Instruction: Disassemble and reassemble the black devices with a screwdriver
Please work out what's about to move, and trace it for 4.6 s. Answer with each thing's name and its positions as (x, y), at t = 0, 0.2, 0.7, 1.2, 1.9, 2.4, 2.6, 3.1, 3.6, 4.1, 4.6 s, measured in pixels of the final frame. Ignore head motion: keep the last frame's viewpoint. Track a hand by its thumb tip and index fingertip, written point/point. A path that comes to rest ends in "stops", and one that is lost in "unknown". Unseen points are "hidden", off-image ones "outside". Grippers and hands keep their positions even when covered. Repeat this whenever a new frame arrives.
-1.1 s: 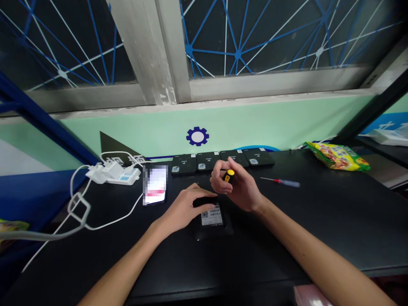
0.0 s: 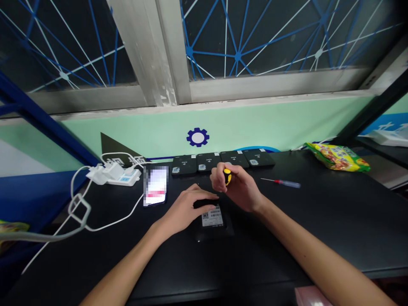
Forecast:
yellow and black screwdriver: (227, 176) (224, 177) (226, 177) (227, 176) (227, 177) (230, 175) (233, 173) stops
tiny screw: hidden hidden hidden hidden hidden hidden hidden (214, 202) (206, 188) (200, 184) (198, 184)
left hand: (216, 208)/(221, 199) (217, 208)/(223, 201) (216, 208)/(223, 202) (216, 208)/(223, 203) (217, 208)/(221, 198) (217, 206)/(221, 198) (217, 205)/(221, 199) (214, 202)/(215, 204) (203, 190)/(207, 188) (197, 186)/(202, 186) (191, 185)/(194, 175)
right hand: (225, 165)/(225, 184) (224, 163)/(219, 181) (224, 164)/(223, 184) (226, 165)/(224, 183) (228, 167)/(223, 178) (229, 158)/(227, 185) (235, 153)/(233, 183) (237, 151)/(237, 178) (230, 156)/(233, 179) stops

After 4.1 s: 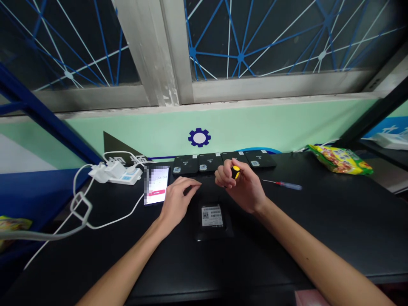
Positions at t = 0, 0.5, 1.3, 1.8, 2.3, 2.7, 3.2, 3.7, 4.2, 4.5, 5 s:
yellow and black screwdriver: (235, 173) (235, 174) (233, 175) (234, 173) (232, 178) (219, 173) (216, 171) (236, 184) (241, 183) (244, 186) (244, 186)
left hand: (198, 186)/(202, 186) (191, 185)/(194, 175) (193, 187)/(196, 176) (204, 191)/(208, 188) (213, 201)/(218, 197) (212, 201)/(218, 198) (215, 207)/(219, 199) (224, 250)/(229, 205) (225, 246)/(229, 201) (225, 247)/(227, 194) (225, 250)/(227, 198)
right hand: (230, 159)/(234, 180) (230, 159)/(232, 180) (229, 161)/(231, 180) (234, 159)/(233, 177) (233, 157)/(225, 171) (227, 162)/(217, 167) (216, 168)/(213, 171) (236, 184)/(234, 186) (241, 184)/(236, 177) (266, 180)/(264, 178) (280, 185)/(280, 183)

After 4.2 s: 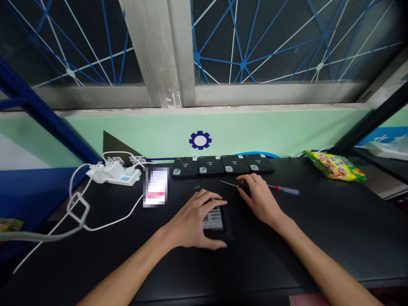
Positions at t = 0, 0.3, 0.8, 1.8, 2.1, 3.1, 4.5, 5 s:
blue and red screwdriver: (284, 190) (284, 190) (280, 188) (255, 235) (253, 237) (250, 247) (250, 249) (253, 246)
left hand: (225, 250)/(230, 205) (225, 251)/(228, 198) (226, 254)/(228, 202) (223, 249)/(234, 223) (223, 250)/(232, 223) (231, 246)/(234, 220) (224, 245)/(232, 210) (225, 247)/(232, 212)
right hand: (241, 188)/(236, 181) (266, 185)/(263, 182) (279, 190)/(278, 188) (257, 234)/(251, 239) (258, 235)/(248, 239) (248, 242)/(253, 254) (241, 242)/(244, 254) (248, 239)/(253, 253)

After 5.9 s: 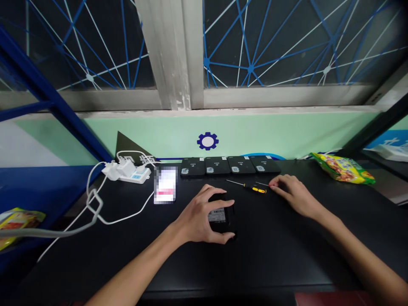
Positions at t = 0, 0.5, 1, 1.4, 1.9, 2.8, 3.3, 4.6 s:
yellow and black screwdriver: (252, 188) (247, 185) (239, 180) (236, 195) (238, 195) (242, 192) (245, 190) (248, 182)
black device cover with label and metal plate: (217, 216) (215, 211) (209, 205) (205, 199) (202, 190) (197, 186) (194, 185) (193, 187)
black device shell with green circuit board: hidden (227, 224) (227, 224) (227, 224) (220, 219) (230, 220) (234, 208) (232, 195)
left hand: (231, 236)/(237, 204) (228, 227)/(233, 197) (222, 216)/(228, 190) (218, 208)/(221, 184) (214, 196)/(211, 169) (181, 169)/(204, 167) (185, 169)/(200, 165) (190, 171)/(200, 168)
right hand: (272, 186)/(271, 188) (246, 180)/(245, 179) (241, 181)/(241, 186) (228, 201)/(231, 203) (231, 203)/(232, 205) (235, 198)/(236, 200) (235, 193)/(239, 195) (240, 182)/(237, 183)

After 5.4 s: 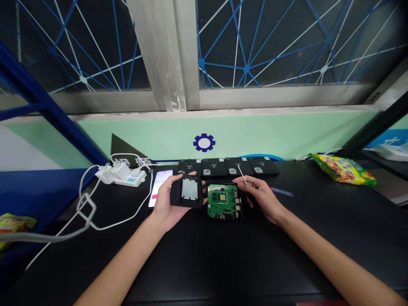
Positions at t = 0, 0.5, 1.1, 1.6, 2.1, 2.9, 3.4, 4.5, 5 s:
yellow and black screwdriver: (245, 184) (246, 184) (246, 186) (245, 188) (234, 206) (236, 197) (237, 196) (244, 194) (248, 190)
black device cover with label and metal plate: (187, 191) (187, 191) (188, 191) (188, 191) (185, 187) (182, 186) (177, 183) (218, 209) (225, 207)
black device shell with green circuit board: (224, 201) (224, 202) (224, 203) (223, 203) (221, 204) (217, 193) (220, 194) (223, 187) (223, 187)
left hand: (184, 175)/(196, 172) (184, 175)/(196, 171) (185, 176)/(197, 170) (186, 176)/(196, 171) (179, 172)/(191, 166) (174, 171)/(188, 165) (166, 169)/(183, 163) (222, 234)/(223, 194) (222, 228)/(223, 190)
right hand: (238, 184)/(233, 184) (239, 183)/(233, 184) (236, 187)/(234, 187) (235, 191)/(231, 184) (234, 224)/(228, 214) (231, 205)/(227, 202) (234, 206)/(230, 203) (234, 193)/(228, 194) (234, 188)/(227, 189)

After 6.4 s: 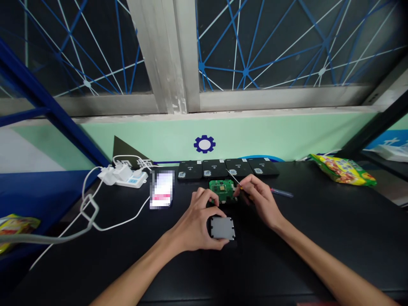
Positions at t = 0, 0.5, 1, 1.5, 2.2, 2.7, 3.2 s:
yellow and black screwdriver: (242, 187) (242, 185) (244, 186) (241, 190) (238, 194) (237, 196) (233, 198)
right hand: (243, 185)/(241, 188) (244, 180)/(242, 173) (247, 172)/(239, 175) (242, 175)/(238, 197) (239, 180)/(233, 202) (236, 183)/(231, 202) (234, 183)/(231, 195)

